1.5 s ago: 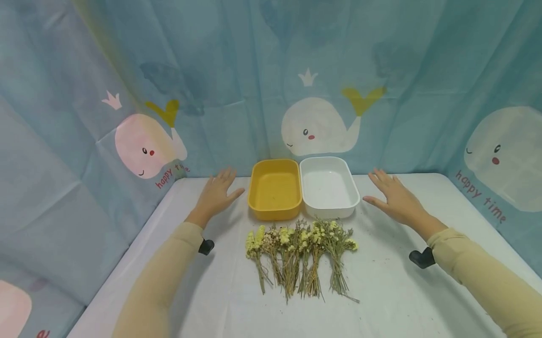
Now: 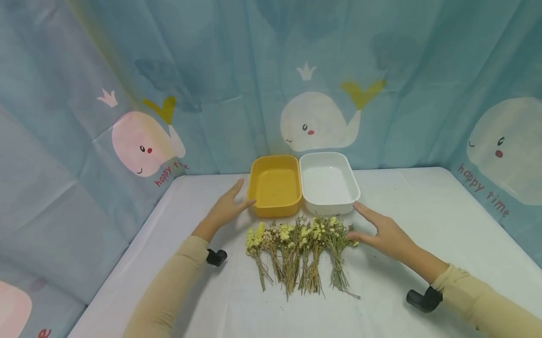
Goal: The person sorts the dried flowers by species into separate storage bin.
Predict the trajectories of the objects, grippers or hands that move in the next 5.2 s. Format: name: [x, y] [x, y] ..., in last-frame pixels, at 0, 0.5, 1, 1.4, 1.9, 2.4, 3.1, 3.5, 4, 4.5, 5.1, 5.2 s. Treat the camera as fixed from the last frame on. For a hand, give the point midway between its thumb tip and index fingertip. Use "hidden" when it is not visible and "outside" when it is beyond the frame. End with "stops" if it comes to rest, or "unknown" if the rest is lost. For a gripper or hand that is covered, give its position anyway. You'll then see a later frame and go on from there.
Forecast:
yellow dried flower bunch: [331, 238] [331, 238] [331, 238] [331, 238] [331, 238] [331, 238] [332, 239] [332, 238] [335, 234] [335, 230] [330, 186] [329, 182]
right hand: [348, 220] [343, 230] [339, 236] [337, 244] [335, 249] [331, 252] [323, 252] [324, 251] [331, 247] [335, 241] [331, 195] [329, 190]

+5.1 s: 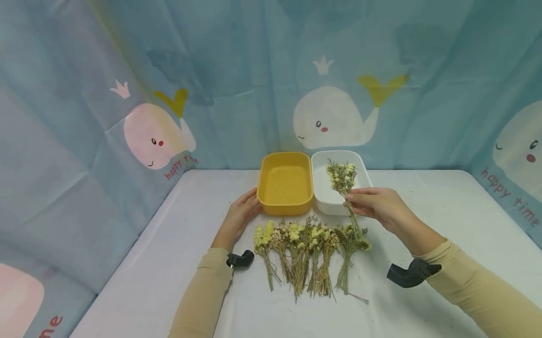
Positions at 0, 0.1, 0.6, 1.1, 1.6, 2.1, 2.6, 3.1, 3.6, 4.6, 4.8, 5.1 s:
yellow dried flower bunch: [344, 187] [342, 183] [334, 168] [330, 164] [329, 169] [326, 174] [325, 179] stops
right hand: [344, 196] [343, 190] [334, 174] [330, 168] [326, 173] [325, 179] [323, 183] [324, 185] [328, 178] [330, 227] [328, 238] [324, 247]

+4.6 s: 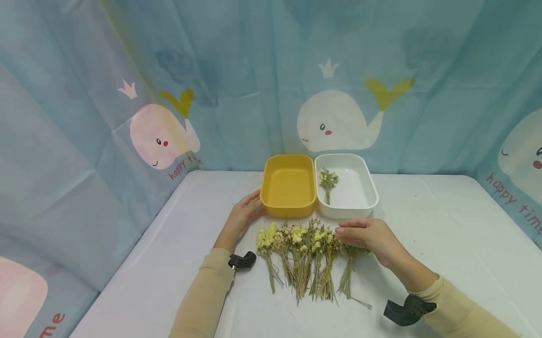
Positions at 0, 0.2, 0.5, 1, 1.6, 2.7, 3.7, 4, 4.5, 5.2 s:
yellow dried flower bunch: [318, 248] [318, 248] [318, 248] [318, 248] [318, 248] [327, 247] [339, 209] [341, 196] [343, 180] [343, 170]
right hand: [334, 230] [331, 240] [327, 250] [319, 260] [312, 262] [325, 259] [335, 217] [337, 203] [340, 187] [339, 174]

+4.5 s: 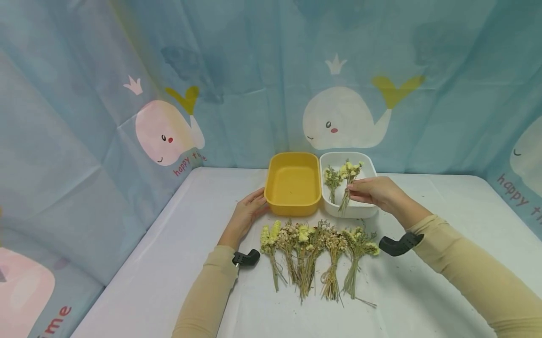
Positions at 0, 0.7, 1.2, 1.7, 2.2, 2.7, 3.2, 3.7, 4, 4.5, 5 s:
right hand: [346, 186] [345, 173] [339, 181] [337, 186] [338, 189] [346, 180] [354, 198] [363, 224] [366, 238] [366, 251] [362, 260]

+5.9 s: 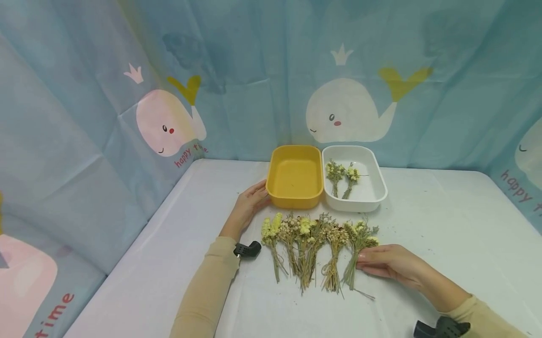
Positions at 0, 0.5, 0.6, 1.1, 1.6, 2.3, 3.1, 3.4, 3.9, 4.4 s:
yellow dried flower bunch with green stems: [357, 247] [357, 246] [358, 246] [369, 245] [372, 229] [367, 185] [352, 163] [349, 165] [345, 172] [344, 176]
right hand: [355, 259] [348, 255] [350, 255] [361, 257] [364, 243] [361, 195] [348, 168] [345, 168] [338, 175] [338, 180]

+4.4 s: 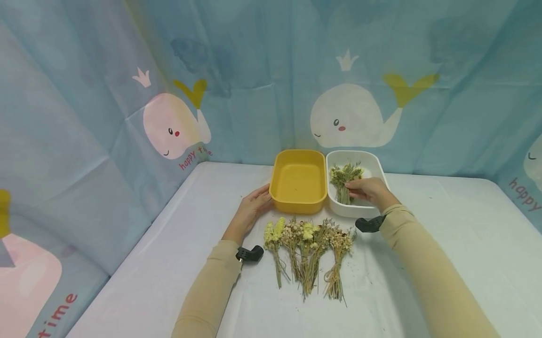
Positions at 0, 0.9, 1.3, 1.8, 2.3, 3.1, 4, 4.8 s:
yellow dried flower bunch with gray sprigs: [315, 247] [315, 247] [315, 247] [315, 247] [315, 247] [315, 247] [316, 245] [335, 220]
right hand: [342, 185] [343, 185] [341, 200] [336, 221] [322, 246] [308, 259] [307, 258] [326, 236]

